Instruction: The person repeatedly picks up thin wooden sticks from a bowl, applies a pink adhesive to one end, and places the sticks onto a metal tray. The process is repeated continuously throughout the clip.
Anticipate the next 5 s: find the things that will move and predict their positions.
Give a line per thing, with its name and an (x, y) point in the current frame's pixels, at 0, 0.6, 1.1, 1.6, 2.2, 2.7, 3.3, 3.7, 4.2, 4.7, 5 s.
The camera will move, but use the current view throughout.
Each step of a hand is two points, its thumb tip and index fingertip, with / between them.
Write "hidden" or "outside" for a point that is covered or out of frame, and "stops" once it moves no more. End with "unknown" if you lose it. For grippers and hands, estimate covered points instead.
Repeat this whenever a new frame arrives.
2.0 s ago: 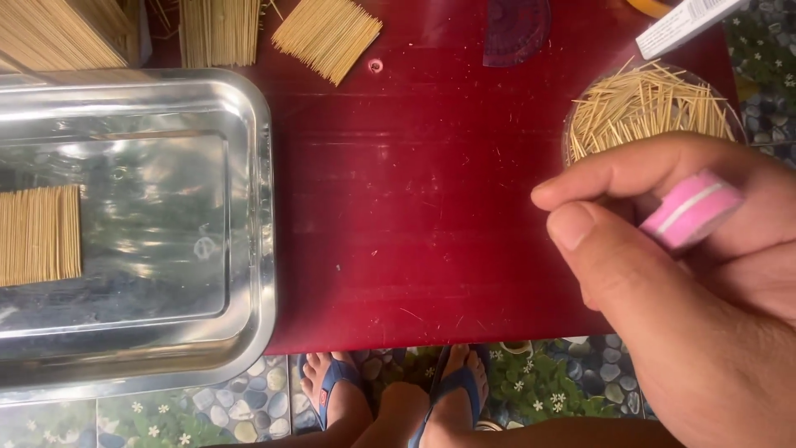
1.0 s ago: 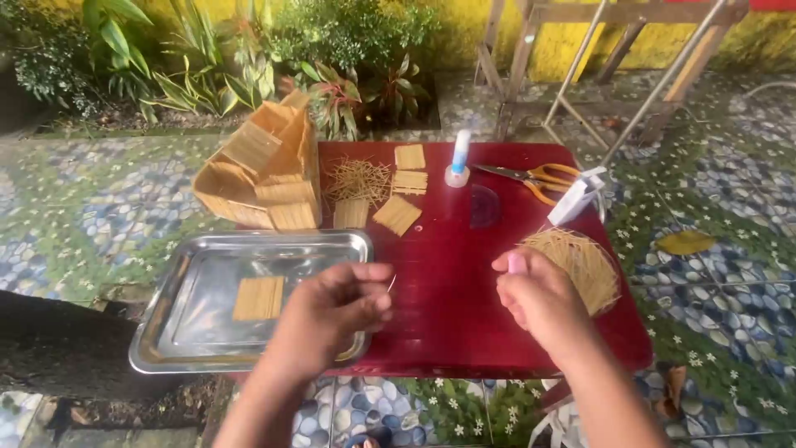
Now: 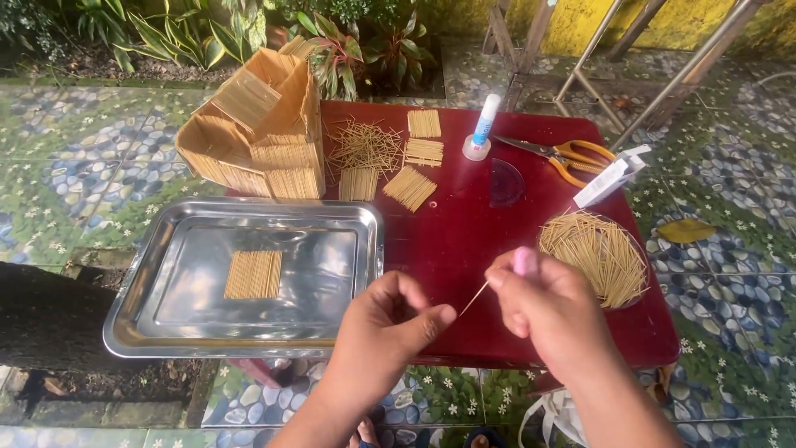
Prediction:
pink buffing file: (525, 261) (532, 258) (508, 273) (468, 299) (485, 267) (461, 300) (482, 261) (485, 260) (481, 277) (459, 307) (466, 292)
thin wooden stick: (475, 296) (484, 287) (466, 306) (451, 293) (450, 296) (451, 301) (449, 301) (451, 302) (460, 311) (449, 294) (456, 312)
left hand: (447, 312)/(421, 311) (432, 324)/(439, 280) (455, 319)/(460, 313) (448, 312)/(448, 311) (448, 316)/(447, 318) (449, 318)/(447, 330) (447, 318)/(450, 329) (442, 316)/(456, 328) (448, 319)/(444, 334) (452, 319)/(453, 317) (456, 330)/(455, 332)
right hand: (495, 276)/(492, 290) (502, 267)/(498, 275) (479, 281)/(478, 293) (467, 300)/(456, 310) (487, 278)/(491, 308) (467, 304)/(470, 326) (479, 276)/(486, 305) (485, 277)/(483, 298) (492, 287)/(472, 293) (469, 312)/(456, 321) (467, 297)/(476, 323)

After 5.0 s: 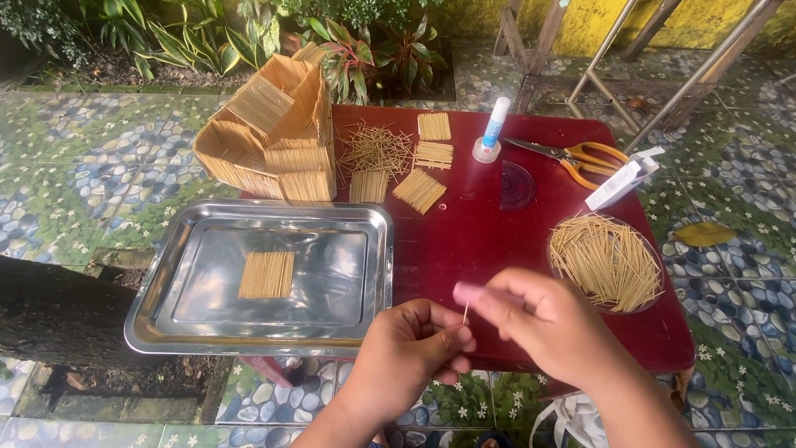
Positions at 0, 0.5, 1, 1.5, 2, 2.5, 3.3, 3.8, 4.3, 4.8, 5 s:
pink buffing file: (475, 295) (491, 271) (472, 318) (489, 269) (511, 278) (500, 320) (501, 319) (500, 319) (499, 319) stops
right hand: (476, 300)/(485, 326) (488, 287)/(492, 309) (472, 314)/(469, 331) (483, 282)/(498, 314) (500, 284)/(503, 296) (461, 359)/(452, 286) (458, 356)/(459, 289) (458, 357)/(458, 288) (461, 356)/(458, 288) (462, 360)/(454, 293) (461, 360)/(454, 294)

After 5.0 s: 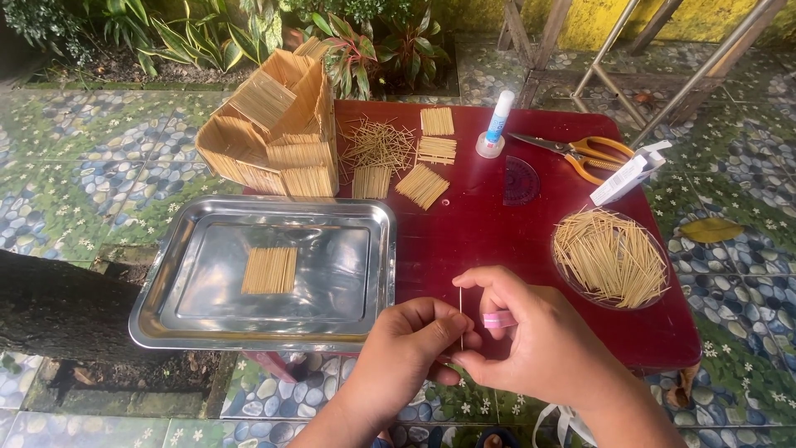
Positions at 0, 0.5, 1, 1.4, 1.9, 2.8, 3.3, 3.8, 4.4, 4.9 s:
pink buffing file: (499, 320) (498, 321) (498, 321) (497, 319) (517, 325) (565, 276) (655, 257) (639, 263) (645, 261) (635, 253)
left hand: (462, 319)/(468, 331) (465, 319)/(464, 333) (466, 320)/(464, 332) (462, 317)/(459, 329) (458, 317)/(457, 327) (386, 181)/(399, 177) (410, 281)/(427, 282) (421, 288)/(439, 293) stops
right hand: (465, 357)/(458, 290) (464, 355)/(457, 289) (465, 356)/(456, 290) (466, 355)/(463, 292) (481, 319)/(490, 326) (548, 278)/(537, 266) (630, 263)/(651, 253) (611, 270)/(644, 257) (621, 266)/(642, 258) (606, 257)/(613, 288)

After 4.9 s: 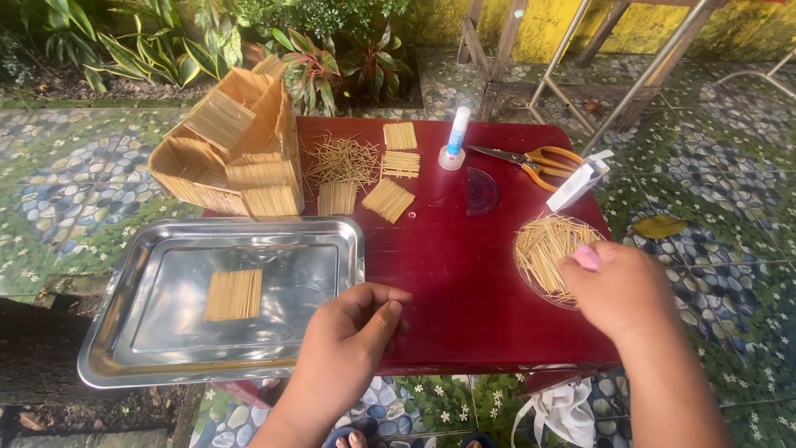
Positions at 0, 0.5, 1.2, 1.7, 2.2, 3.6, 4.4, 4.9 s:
pink buffing file: (587, 258) (462, 315) (501, 285) (483, 298) (466, 326) (463, 332) stops
thin wooden stick: hidden (408, 299) (437, 320) (428, 316) (424, 322) stops
left hand: (392, 305)/(410, 304) (411, 308)/(415, 320) (432, 337)/(431, 346) (427, 329)/(426, 341) (427, 325)/(426, 337) (434, 335)/(425, 347) stops
right hand: (562, 262)/(570, 291) (424, 325)/(432, 343) (454, 294)/(453, 307) (446, 312)/(438, 299) (419, 367)/(417, 294) stops

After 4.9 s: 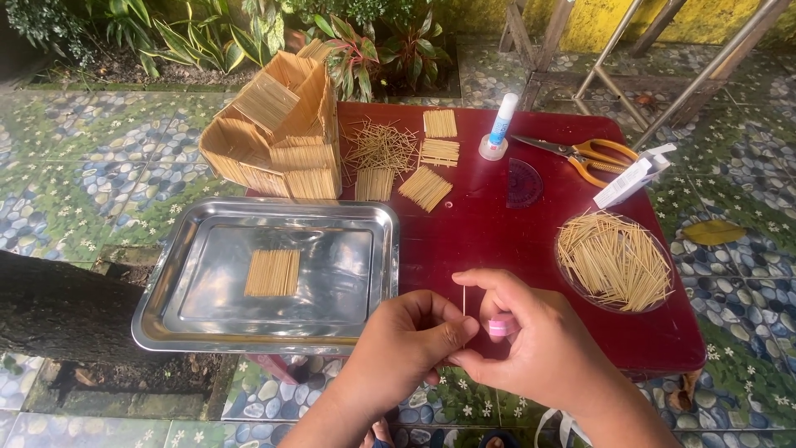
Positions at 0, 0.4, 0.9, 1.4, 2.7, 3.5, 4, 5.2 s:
pink buffing file: (502, 326) (502, 326) (501, 327) (496, 326) (652, 261) (645, 264) (500, 311) (480, 304)
thin wooden stick: hidden hidden hidden hidden hidden hidden (434, 290) (468, 313)
left hand: (472, 323)/(462, 335) (470, 317)/(465, 331) (464, 315)/(468, 336) (455, 313)/(454, 325) (269, 258)/(272, 258) (445, 300)/(448, 317) (454, 302)/(458, 305) (470, 332)/(465, 345)
right hand: (459, 354)/(459, 285) (456, 354)/(458, 286) (457, 355)/(458, 285) (449, 368)/(458, 269) (624, 271)/(635, 263) (624, 264)/(636, 298) (459, 321)/(462, 337) (477, 306)/(472, 332)

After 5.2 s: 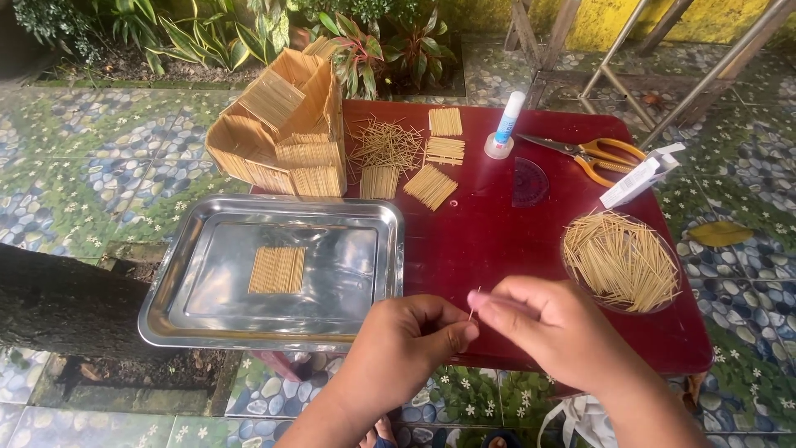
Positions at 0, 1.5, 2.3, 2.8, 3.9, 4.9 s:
pink buffing file: (485, 302) (471, 309) (486, 308) (482, 317) (505, 302) (498, 312)
thin wooden stick: (473, 311) (450, 292) (469, 309) (479, 304) (457, 305) (464, 309)
left hand: (475, 329)/(470, 343) (462, 305)/(457, 319) (468, 329)/(465, 339) (468, 330)/(466, 346) (462, 311)/(470, 328) (471, 320)/(465, 337)
right hand: (482, 304)/(477, 330) (475, 318)/(466, 337) (486, 313)/(487, 337) (477, 315)/(475, 340) (460, 355)/(468, 269) (460, 352)/(462, 285)

